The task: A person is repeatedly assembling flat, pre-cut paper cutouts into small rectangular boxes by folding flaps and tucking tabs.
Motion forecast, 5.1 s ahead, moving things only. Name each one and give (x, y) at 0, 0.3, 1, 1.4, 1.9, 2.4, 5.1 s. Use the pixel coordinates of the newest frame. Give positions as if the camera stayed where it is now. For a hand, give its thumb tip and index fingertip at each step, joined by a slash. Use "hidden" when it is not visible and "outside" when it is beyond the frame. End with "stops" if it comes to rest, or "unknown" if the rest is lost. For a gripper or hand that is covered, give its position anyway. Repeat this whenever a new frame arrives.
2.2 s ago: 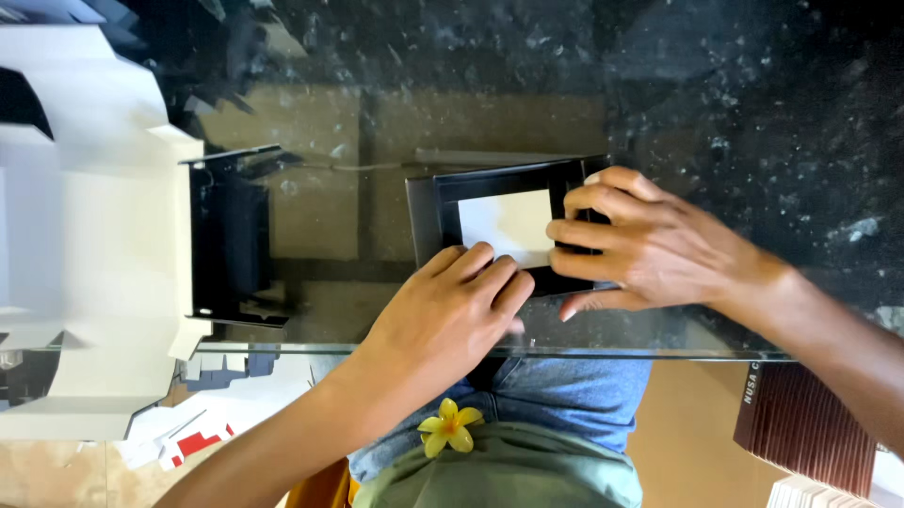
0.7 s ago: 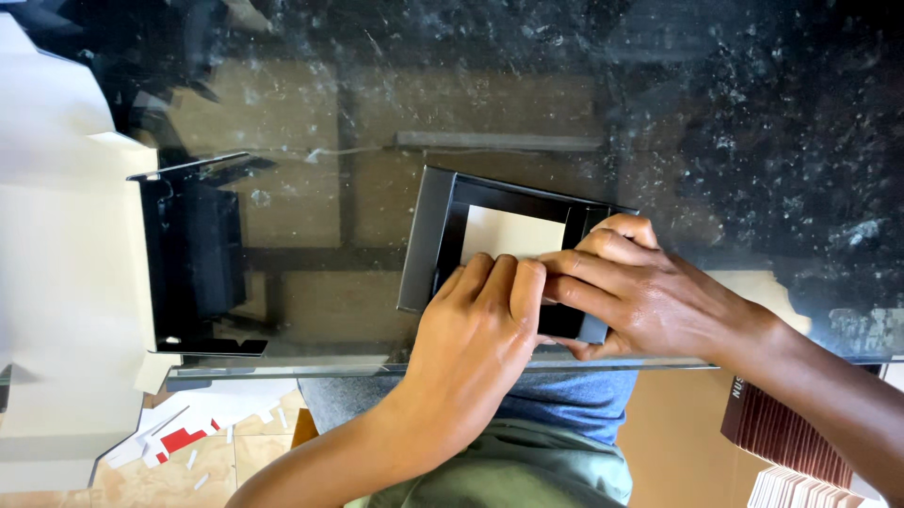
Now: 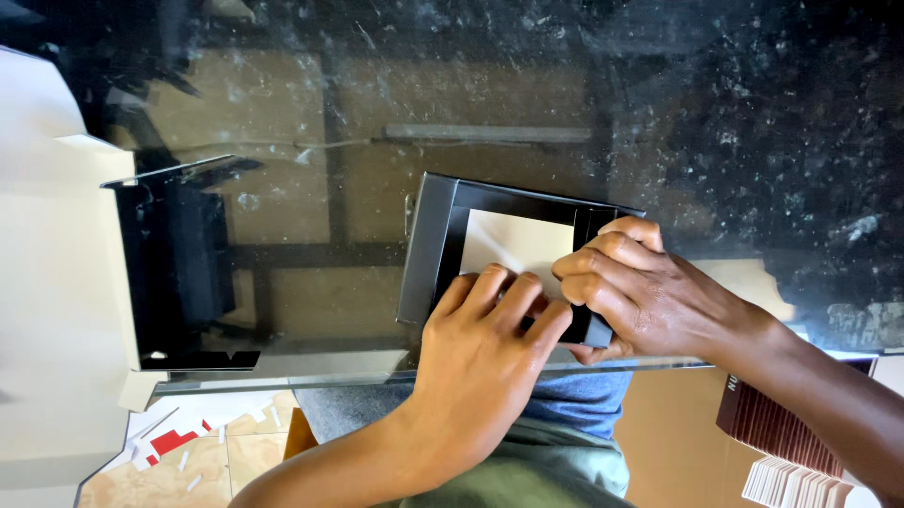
black folded paper box: (517, 260) (516, 260) (516, 267) (514, 260) (523, 276) (540, 277) hidden
left hand: (570, 323)/(551, 323) (541, 308)/(550, 324) (550, 321)/(556, 308) (566, 333)/(553, 326) (545, 339)/(579, 290) (592, 377)/(568, 331) (355, 438)/(370, 405)
right hand: (564, 347)/(577, 291) (565, 335)/(568, 307) (565, 343)/(548, 301) (561, 367)/(551, 289) (566, 352)/(569, 290) (574, 367)/(634, 240) unknown

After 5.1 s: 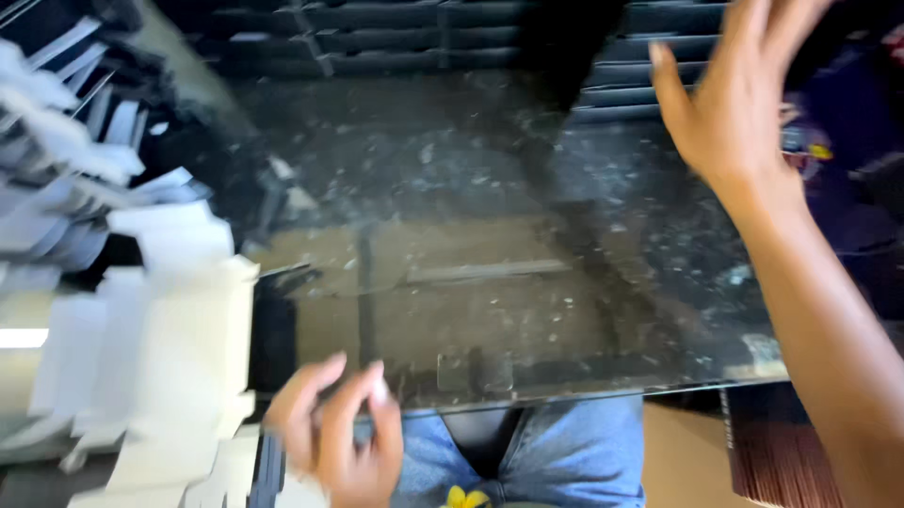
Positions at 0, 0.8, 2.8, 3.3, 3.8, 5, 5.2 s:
black-and-white box cutout: hidden hidden (565, 268) (542, 290) (528, 351) (524, 351) (524, 345)
stack of unfolded box cutouts: (167, 346) (294, 308) outside (148, 353) stops
left hand: (366, 383)/(375, 368) (352, 385)/(345, 363) (44, 475)/(53, 474) (345, 333)/(354, 298) (469, 352)/(475, 334) (491, 290)/(507, 286) (489, 299)/(502, 303)
right hand: (658, 36)/outside (438, 351)/(413, 305) (706, 328)/(668, 274) (647, 305)/(634, 257) (613, 359)/(585, 320) (564, 355)/(531, 305) (574, 339)/(575, 285)

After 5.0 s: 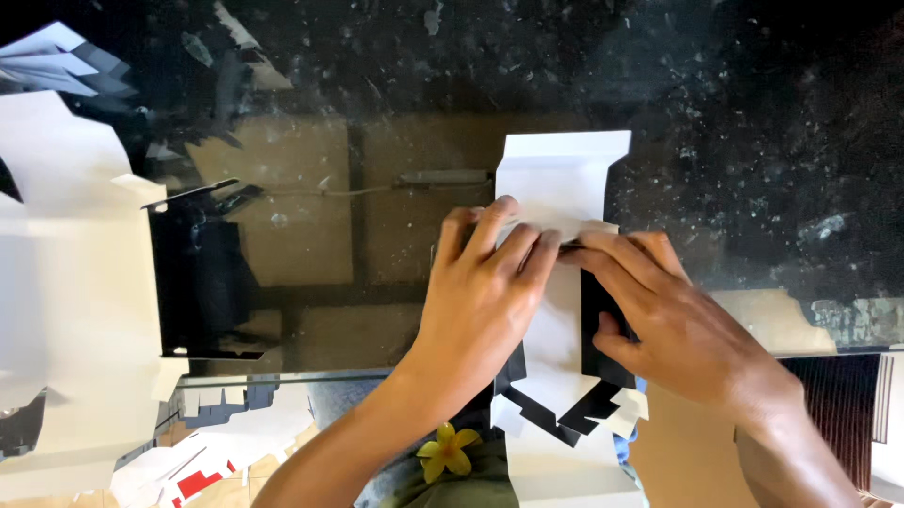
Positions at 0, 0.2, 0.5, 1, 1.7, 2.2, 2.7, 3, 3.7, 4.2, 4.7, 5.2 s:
black-and-white box cutout: (554, 322) (556, 317) (546, 319) (505, 319) (500, 314) (504, 325) (506, 329) (511, 337) (502, 344) stops
left hand: (520, 243)/(544, 240) (514, 251)/(531, 259) (508, 250)/(520, 256) (474, 247)/(479, 256) (455, 254)/(475, 234) (467, 259)/(486, 227) (469, 259)/(493, 248) (431, 282)/(438, 276) (476, 283)/(487, 264) (471, 278)/(487, 242) (475, 264)/(491, 250) (459, 301)/(448, 251)
right hand: (599, 323)/(566, 259) (620, 311)/(635, 242) (616, 243)/(585, 210) (530, 267)/(515, 249) (531, 256)/(516, 252) (534, 259)/(522, 243) (530, 244)/(549, 217) (594, 264)/(530, 235) (547, 287)/(534, 245) (539, 279)/(522, 239) (540, 284)/(526, 245) (540, 283)/(492, 212)

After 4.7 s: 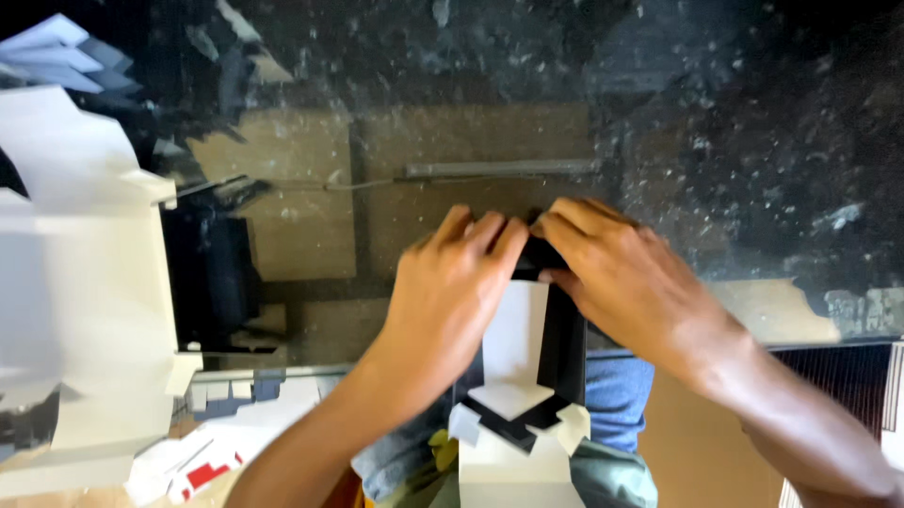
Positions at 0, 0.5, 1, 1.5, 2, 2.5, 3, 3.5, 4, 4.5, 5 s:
black-and-white box cutout: (517, 336) (518, 339) (521, 347) (524, 335) (500, 332) (501, 276) (500, 273) stops
left hand: (491, 255)/(507, 242) (476, 293)/(464, 243) (486, 275)/(492, 228) (483, 262)/(500, 241) (529, 254)/(573, 209) (501, 339)/(520, 338) (570, 358)/(525, 322) (611, 370)/(535, 311) (602, 355)/(534, 315) (570, 339)/(537, 340) (569, 339)/(536, 337)
right hand: (555, 276)/(541, 236) (556, 274)/(509, 204) (547, 279)/(516, 208) (604, 271)/(571, 228) (612, 329)/(571, 305) (581, 381)/(569, 304) (564, 363)/(564, 310) (576, 347)/(561, 293) (569, 321)/(559, 299) (577, 341)/(560, 296) (567, 356)/(564, 298)

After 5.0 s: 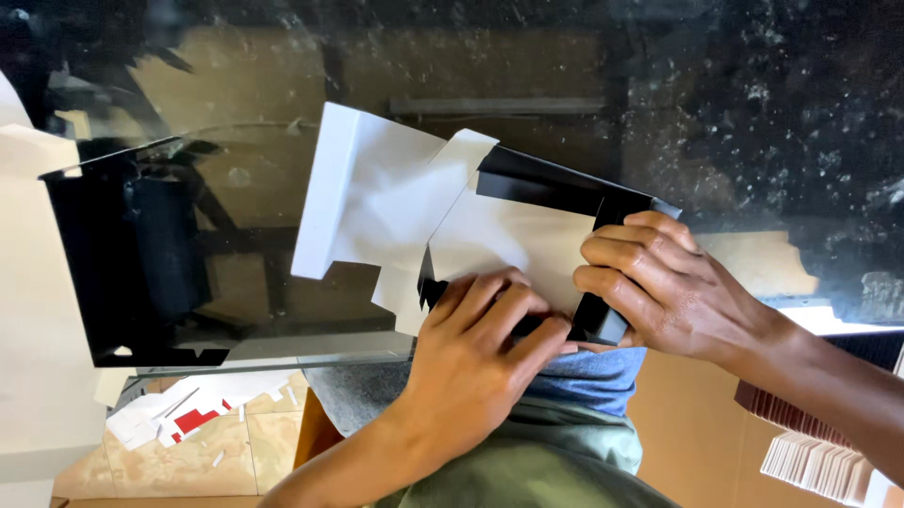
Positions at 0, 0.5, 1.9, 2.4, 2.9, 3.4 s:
black-and-white box cutout: (511, 240) (509, 243) (514, 248) (524, 249) (543, 228) (558, 203)
left hand: (591, 333)/(552, 330) (555, 342)/(554, 327) (555, 343)/(561, 313) (588, 352)/(589, 329) (610, 375)/(608, 301) (603, 332)/(619, 301)
right hand: (584, 348)/(582, 278) (577, 352)/(580, 306) (571, 349)/(582, 298) (585, 355)/(589, 287) (622, 353)/(697, 205) (627, 332)/(663, 279)

